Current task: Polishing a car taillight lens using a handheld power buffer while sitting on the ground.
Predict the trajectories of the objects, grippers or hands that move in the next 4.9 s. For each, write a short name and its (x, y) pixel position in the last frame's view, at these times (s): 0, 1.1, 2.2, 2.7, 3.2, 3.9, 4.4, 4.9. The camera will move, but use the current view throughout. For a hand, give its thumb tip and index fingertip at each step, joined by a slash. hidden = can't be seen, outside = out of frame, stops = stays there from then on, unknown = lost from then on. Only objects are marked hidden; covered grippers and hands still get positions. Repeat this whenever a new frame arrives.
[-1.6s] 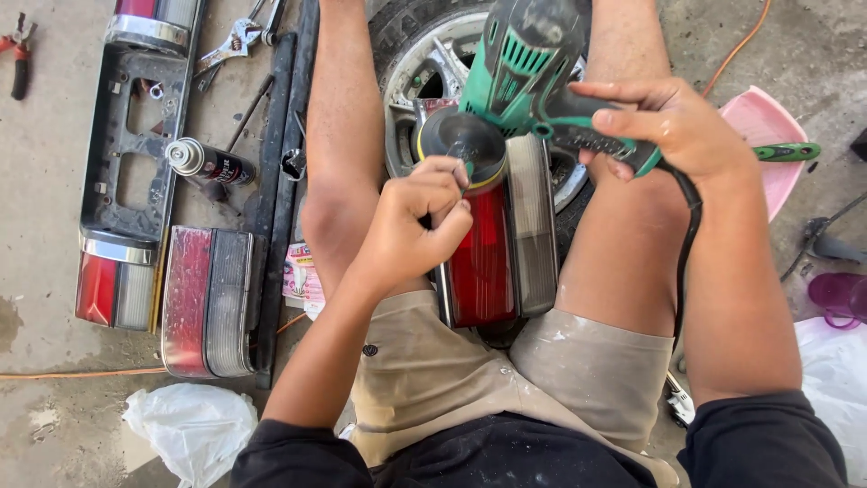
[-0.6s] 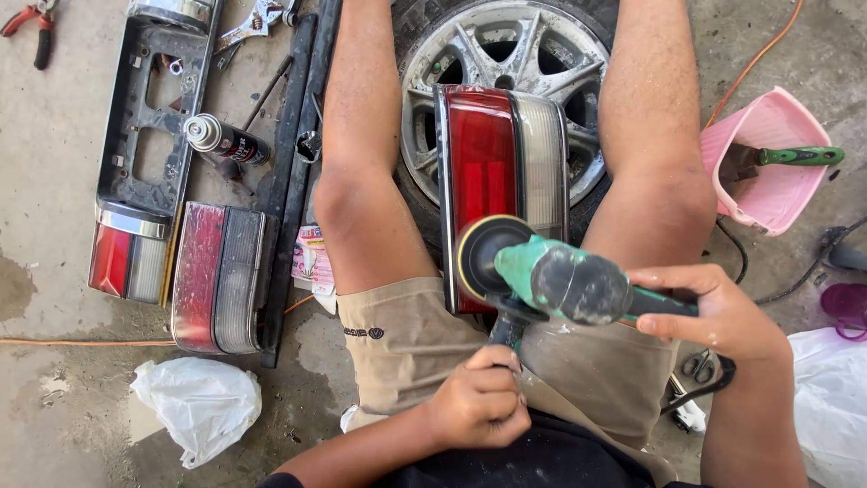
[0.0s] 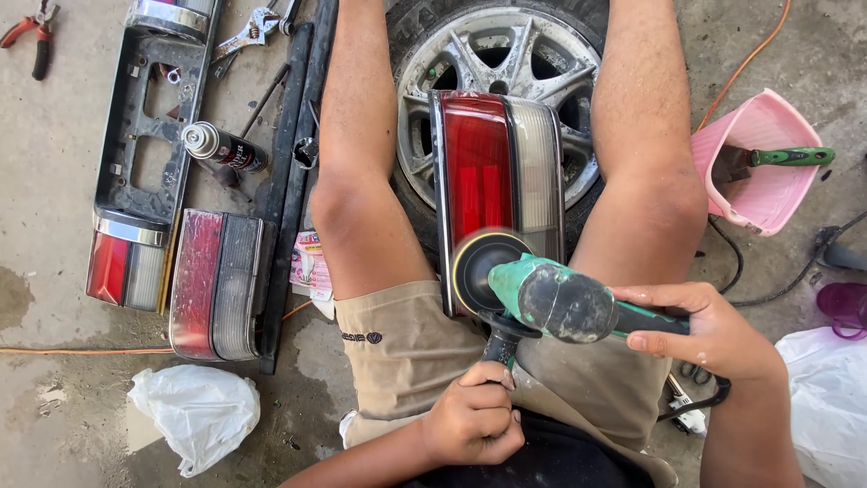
green and black power buffer: (549, 298) (526, 101) (513, 66) (491, 169) (498, 227) (501, 289) (524, 313) (540, 289)
left hand: (519, 412)/(490, 430) (482, 228)/(440, 255) (464, 186)/(423, 218) (471, 293)/(441, 327) (489, 344)/(463, 373) (502, 401)/(475, 425) (521, 428)/(493, 443) (499, 387)/(491, 373)
right hand: (626, 344)/(603, 295) (606, 148)/(581, 113) (588, 107)/(559, 77) (577, 199)/(548, 161) (586, 254)/(563, 231) (584, 318)/(551, 274) (607, 350)/(575, 302) (613, 337)/(599, 294)

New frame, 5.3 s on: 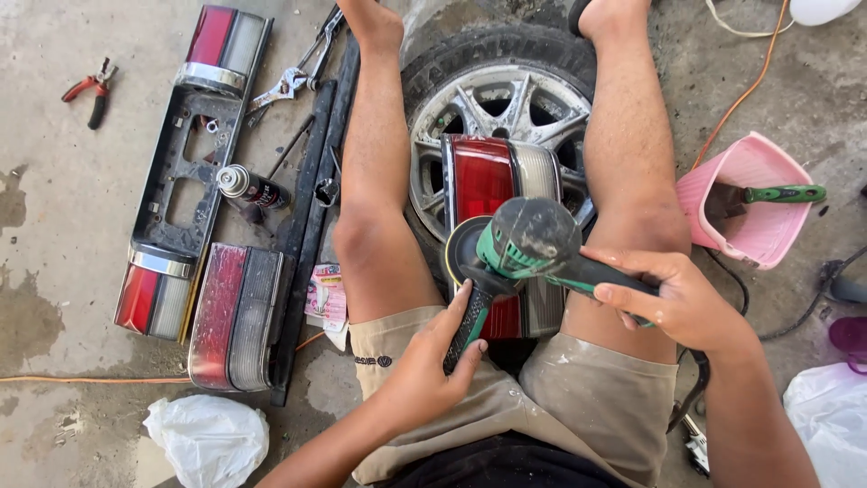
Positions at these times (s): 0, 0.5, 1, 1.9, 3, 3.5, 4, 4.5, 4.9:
green and black power buffer: (526, 247) (497, 152) (490, 91) (512, 62) (459, 116) (478, 167) (515, 126) (527, 91) (520, 73)
left hand: (483, 345)/(467, 280) (460, 260)/(446, 198) (447, 190)/(438, 143) (460, 133)/(459, 98) (430, 221)/(418, 169) (455, 276)/(443, 217) (475, 233)/(465, 173) (480, 186)/(471, 137) (482, 162)/(471, 121)
right hand: (598, 293)/(579, 255) (568, 190)/(549, 156) (546, 118)/(529, 100) (566, 71)/(547, 69) (524, 140)/(506, 116) (554, 201)/(531, 159) (582, 159)/(556, 134) (588, 119)/(565, 97) (588, 96)/(563, 82)

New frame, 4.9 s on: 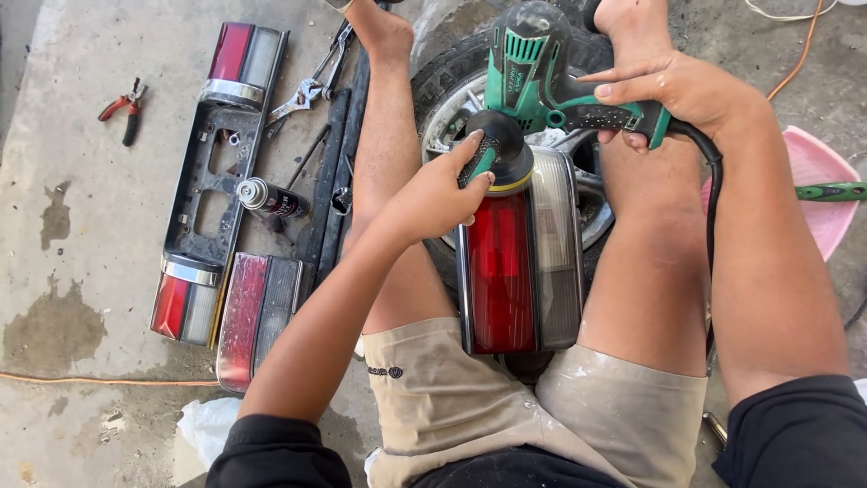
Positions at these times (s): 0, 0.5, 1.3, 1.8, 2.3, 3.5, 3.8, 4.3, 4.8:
green and black power buffer: (526, 81) (536, 77) (495, 74) (470, 89) (474, 123) (520, 158) (527, 187) (530, 241) (558, 297)
left hand: (488, 176)/(477, 132) (492, 163)/(483, 123) (455, 160)/(450, 123) (442, 189)/(431, 146) (456, 242)/(443, 186) (491, 272)/(475, 211) (497, 299)/(478, 236) (498, 349)/(482, 285) (517, 400)/(504, 337)
right hand: (599, 101)/(574, 87) (603, 95)/(582, 81) (557, 85)/(542, 75) (536, 105)/(518, 93) (554, 145)/(531, 118) (599, 190)/(566, 160) (606, 222)/(577, 185) (614, 278)/(590, 240) (640, 348)/(620, 308)

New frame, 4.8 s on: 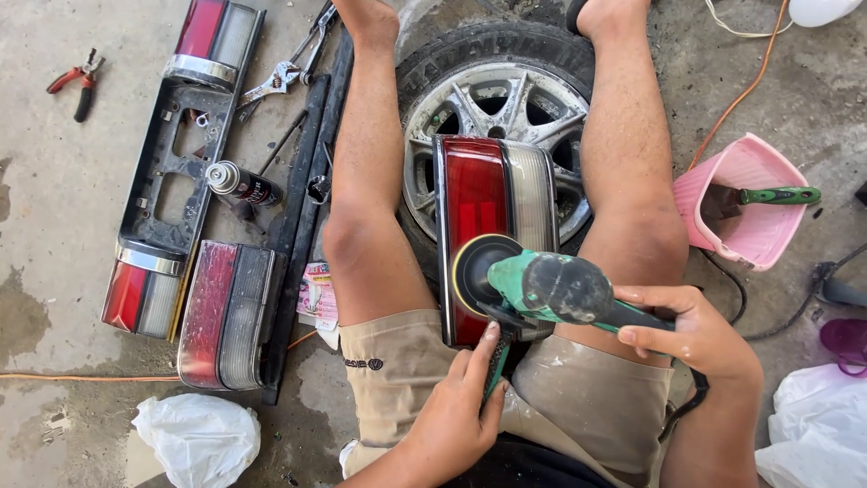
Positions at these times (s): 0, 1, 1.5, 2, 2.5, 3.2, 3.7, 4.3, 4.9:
green and black power buffer: (545, 286) (604, 181) (610, 105) (607, 126) (599, 160) (603, 221) (603, 254) (609, 225) (604, 147)
left hand: (504, 386)/(493, 324) (538, 248)/(550, 200) (529, 167)/(540, 128) (534, 189)/(540, 153) (519, 236)/(534, 188) (522, 291)/(542, 241) (527, 325)/(545, 271) (528, 293)/(549, 242) (524, 218)/(536, 175)
right hand: (621, 336)/(602, 297) (661, 237)/(643, 208) (648, 164)/(642, 140) (648, 187)/(639, 162) (644, 225)/(628, 198) (644, 291)/(637, 256) (647, 331)/(643, 295) (649, 295)/(643, 261) (637, 216)/(635, 185)

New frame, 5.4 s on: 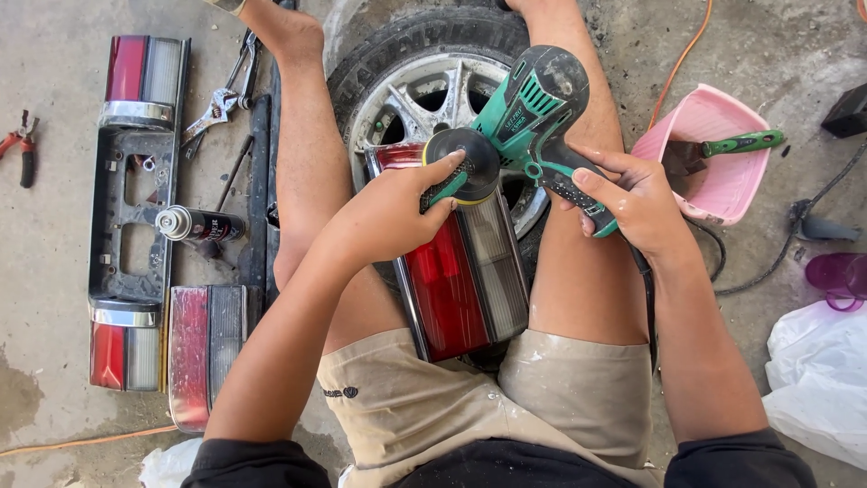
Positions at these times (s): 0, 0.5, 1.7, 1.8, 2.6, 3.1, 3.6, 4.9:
green and black power buffer: (526, 117) (532, 164) (559, 289) (560, 295) (564, 337) (562, 358) (554, 373) (773, 349)
left hand: (453, 206)/(462, 158) (457, 253)/(467, 206) (486, 382)/(493, 322) (489, 388)/(496, 330) (494, 428)/(500, 371) (492, 447)/(496, 390) (485, 466)/(493, 410) (590, 487)/(597, 374)
right hand: (575, 176)/(569, 144) (581, 225)/(577, 187) (611, 347)/(601, 321) (613, 353)/(605, 338) (615, 390)/(609, 364) (613, 411)/(607, 395) (608, 430)/(612, 432) (682, 360)/(693, 383)

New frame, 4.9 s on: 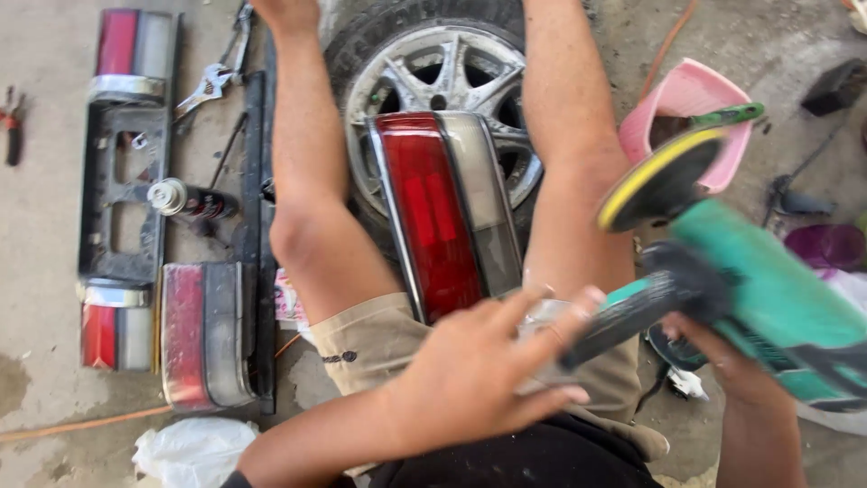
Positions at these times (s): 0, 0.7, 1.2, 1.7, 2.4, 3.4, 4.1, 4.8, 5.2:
green and black power buffer: (752, 278) (693, 264) (668, 230) (645, 248) (588, 292) (588, 292) hidden hidden hidden
open green and gold tin can: hidden hidden hidden hidden hidden (635, 268) (492, 35) (463, 25) (468, 30)
left hand: (585, 400)/(592, 295) (485, 231)/(480, 196) (464, 312)/(484, 250) (457, 310)/(464, 231) (465, 309)/(457, 232) (479, 310)/(457, 232) (482, 288)/(417, 224) (468, 261)/(410, 212) (451, 249)/(400, 212)
right hand: (668, 307)/(679, 328) (659, 273)/(699, 275) (646, 253)/(658, 256) (494, 351)/(494, 345) (506, 295)/(509, 290) (695, 267)/(686, 287) (526, 43)/(528, 49) outside (478, 29)/(480, 43)

